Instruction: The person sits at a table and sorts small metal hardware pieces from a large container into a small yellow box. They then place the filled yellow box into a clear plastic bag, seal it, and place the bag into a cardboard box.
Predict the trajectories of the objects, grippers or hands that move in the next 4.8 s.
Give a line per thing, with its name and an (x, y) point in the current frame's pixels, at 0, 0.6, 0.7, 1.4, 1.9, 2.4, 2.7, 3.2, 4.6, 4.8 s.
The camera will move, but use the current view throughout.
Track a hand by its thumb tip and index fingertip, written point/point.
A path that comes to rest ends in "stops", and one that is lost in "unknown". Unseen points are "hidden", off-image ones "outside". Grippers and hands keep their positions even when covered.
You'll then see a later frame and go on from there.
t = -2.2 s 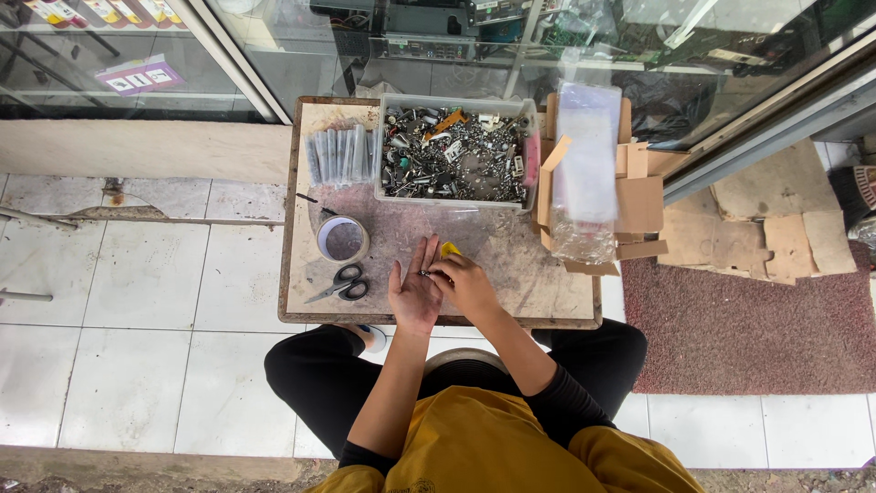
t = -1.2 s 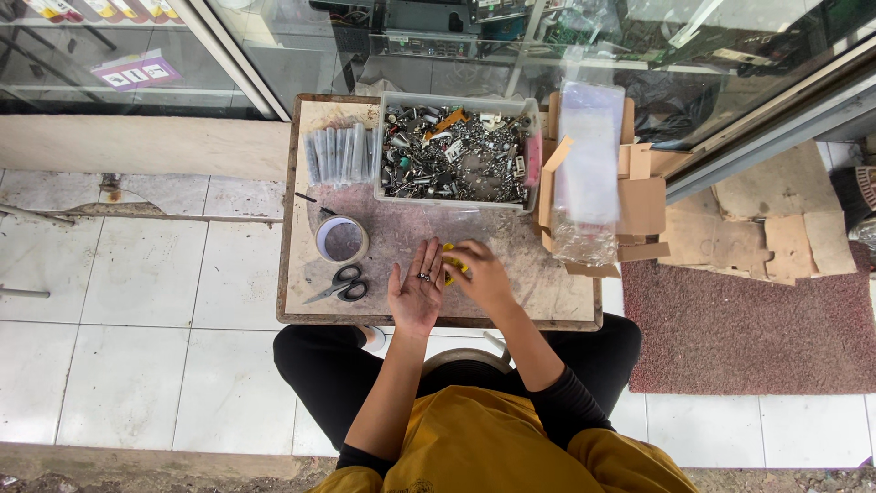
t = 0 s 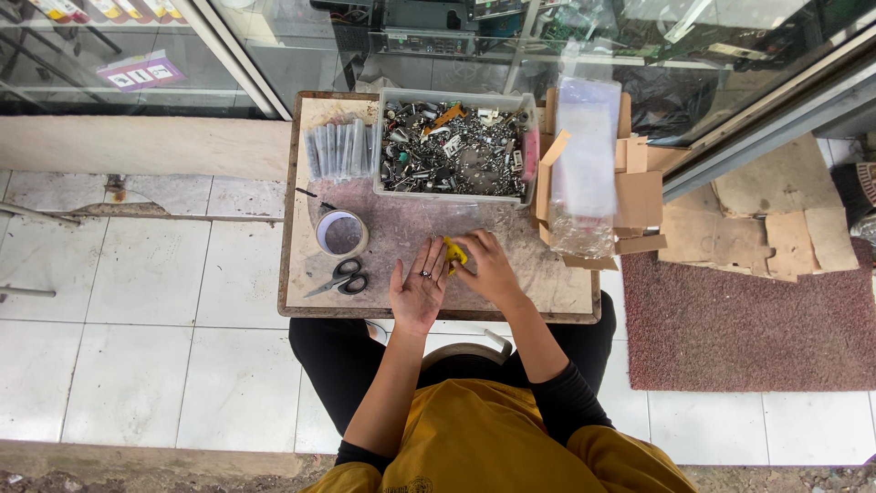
left hand: (398, 261)/(430, 239) (407, 260)/(443, 247) (410, 264)/(443, 251) (404, 258)/(426, 235) (415, 266)/(409, 247) (434, 276)/(419, 254) (432, 275)/(425, 255) (427, 270)/(421, 252) (438, 262)/(437, 251) (433, 260)/(433, 250)
right hand: (457, 261)/(451, 242) (433, 277)/(438, 273) (436, 273)/(440, 271) (433, 270)/(437, 266) (460, 249)/(458, 243) (465, 189)/(466, 182) (461, 195)/(460, 189) (476, 188)/(471, 180) (452, 252)/(448, 243) (460, 246)/(455, 239)

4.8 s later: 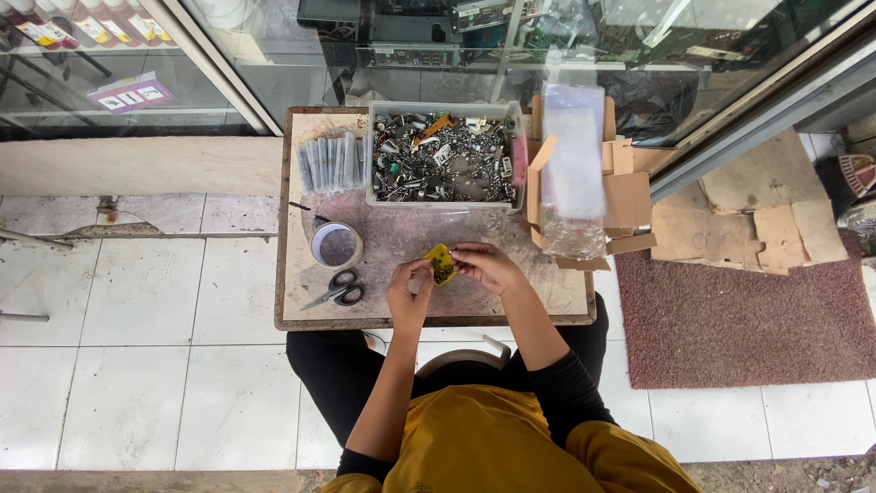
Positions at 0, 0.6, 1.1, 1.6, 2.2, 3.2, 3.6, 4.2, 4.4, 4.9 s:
bunch of small metal hardware pieces: hidden hidden hidden hidden hidden hidden hidden hidden (474, 185) (434, 242)
left hand: (428, 269)/(427, 259) (444, 284)/(421, 255) (452, 287)/(430, 257) (427, 266)/(413, 243) (440, 265)/(441, 255) (429, 210)/(428, 200) (420, 188)/(412, 163) (400, 258)/(399, 243) (402, 252)/(401, 237) (421, 233)/(439, 223)
right hand: (454, 254)/(448, 247) (462, 186)/(458, 181) (453, 200)/(458, 198) (457, 195)/(453, 190) (444, 269)/(442, 261) (452, 270)/(449, 263) (476, 196)/(473, 191) (466, 200)/(468, 201) (472, 192)/(470, 182) (437, 241)/(430, 232)

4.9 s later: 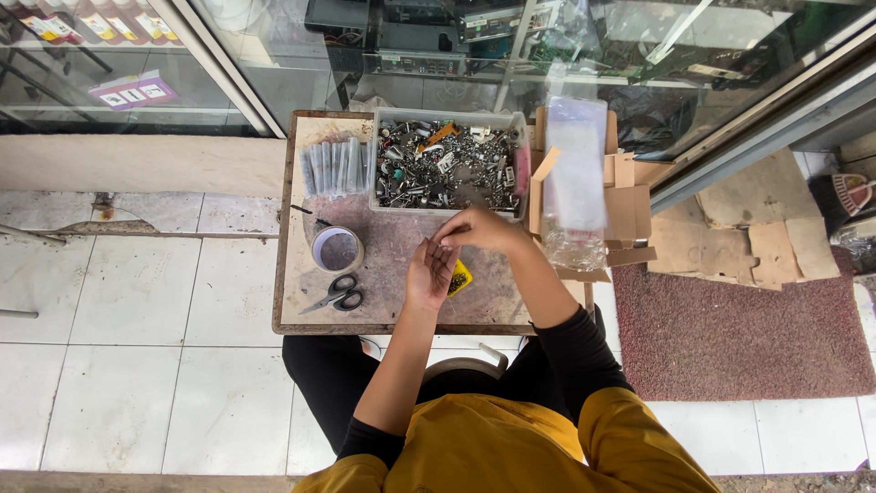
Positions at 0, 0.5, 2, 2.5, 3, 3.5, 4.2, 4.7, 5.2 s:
small yellow plastic box: (457, 277) (457, 277) (457, 277) (457, 277) (457, 277) (457, 277) (451, 275) (500, 259) (507, 260)
bunch of small metal hardware pieces: (437, 248) (428, 271) (473, 254) (458, 254) (456, 254) (433, 272) hidden hidden hidden
left hand: (424, 239)/(442, 229) (412, 254)/(433, 239) (441, 280)/(440, 240) (461, 264)/(457, 263) (459, 263)/(456, 262) (415, 262)/(436, 258) (416, 275)/(420, 258) (463, 302)/(460, 288) (449, 300)/(449, 298)
right hand: (440, 247)/(433, 238) (440, 241)/(432, 238) (482, 239)/(468, 233) (481, 238)/(463, 229) (476, 252)/(462, 238) (477, 207)/(470, 210) (461, 292)/(445, 254) (491, 273)/(516, 242) (467, 299)/(473, 280)

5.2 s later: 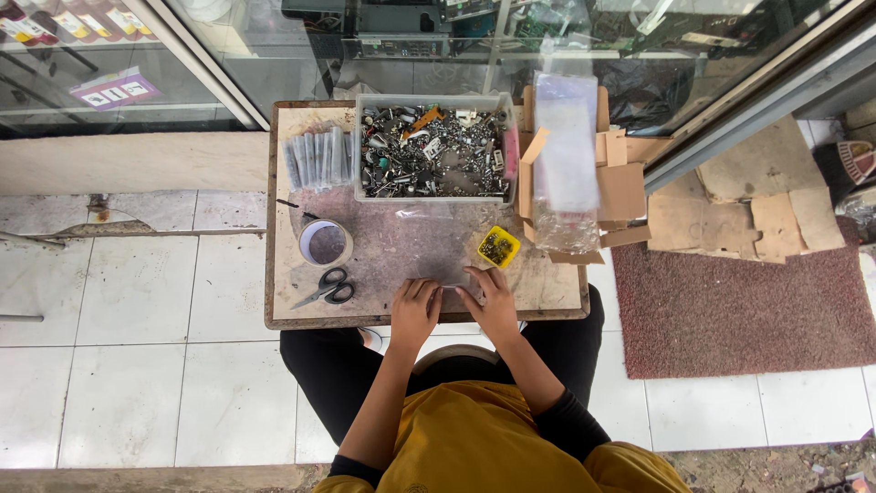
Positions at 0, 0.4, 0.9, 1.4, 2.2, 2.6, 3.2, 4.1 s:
small yellow plastic box: (498, 246) (498, 246) (498, 246) (498, 246) (498, 250) (459, 300) (462, 279) (450, 253)
clear plastic bag: (430, 251) (426, 254) (419, 253) (422, 253) (418, 248) (416, 247) (409, 254) (420, 253)
left hand: (441, 290)/(441, 287) (449, 295)/(441, 287) (440, 293)/(441, 291) (418, 288)/(421, 282) (426, 282)/(437, 275) (430, 283)/(440, 270) (438, 283)/(446, 262) (433, 255)/(437, 237)
right hand: (459, 288)/(464, 269) (458, 284)/(454, 274) (452, 284)/(466, 253) (448, 288)/(448, 267) (489, 266)/(511, 232) (457, 323)/(457, 276) (457, 302)/(465, 252) (443, 271)/(434, 226)

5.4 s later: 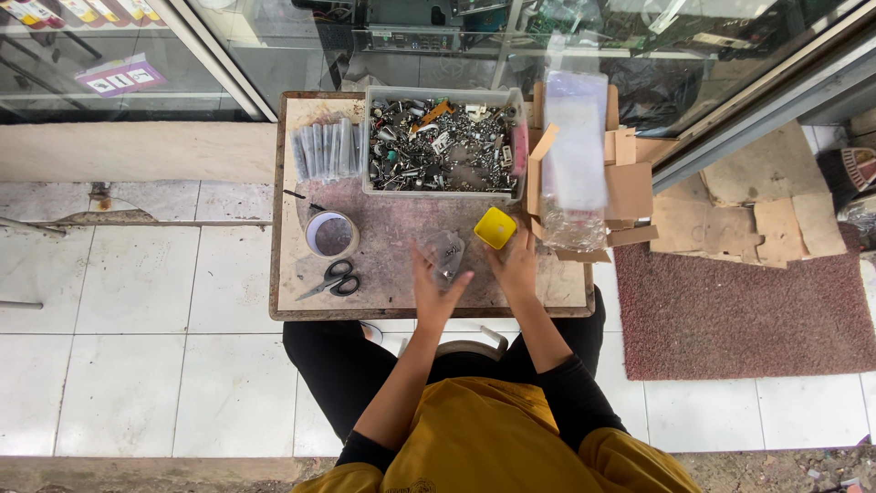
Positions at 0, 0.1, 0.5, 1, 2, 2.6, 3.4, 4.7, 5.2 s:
clear plastic bag: (443, 257) (451, 256) (451, 256) (453, 282) (459, 275) (476, 257) (454, 267) (450, 274) (452, 281)
left hand: (474, 275)/(411, 240) (462, 269)/(441, 241) (438, 282)/(447, 257) (423, 284)/(443, 262) (441, 294)/(453, 287) (455, 286)/(462, 290) (429, 277)/(440, 277) (449, 282)/(441, 250) (458, 293)/(458, 269)
right hand: (487, 246)/(516, 217) (479, 251)/(511, 211) (471, 260)/(462, 229) (463, 307)/(473, 295) (469, 302)/(460, 292) (485, 260)/(475, 248) (478, 281)/(470, 277) (466, 277)/(458, 271) (464, 279)/(455, 275)

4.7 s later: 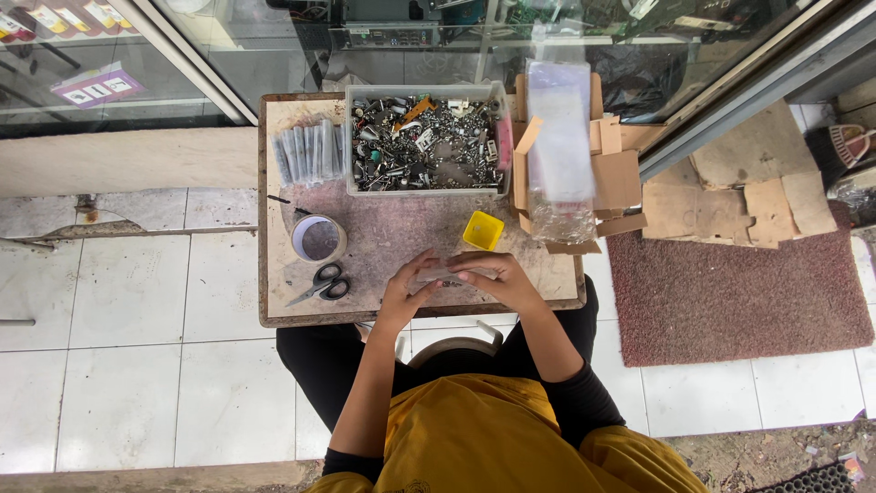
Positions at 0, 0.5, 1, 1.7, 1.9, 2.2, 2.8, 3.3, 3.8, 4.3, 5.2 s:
clear plastic bag: (442, 273) (444, 280) (436, 261) (437, 247) (436, 241) (437, 247) (443, 263) (438, 257) (422, 257) (434, 277) (449, 274)
left hand: (441, 281)/(432, 249) (451, 291)/(450, 267) (440, 287)/(440, 284) (425, 271)/(414, 267) (421, 267)/(414, 269) (419, 262)/(419, 261) (432, 270)/(422, 264) (423, 266)/(424, 281) (421, 266)/(422, 273) (438, 288)/(434, 259) (444, 275)/(446, 265)
right hand: (458, 276)/(449, 269) (455, 277)/(446, 274) (457, 283)/(456, 277) (461, 274)/(465, 273) (461, 272)/(465, 272) (463, 263)/(465, 261) (469, 275)/(472, 274) (463, 272)/(461, 264) (452, 275)/(446, 271) (456, 269)/(444, 240) (460, 268)/(451, 265)

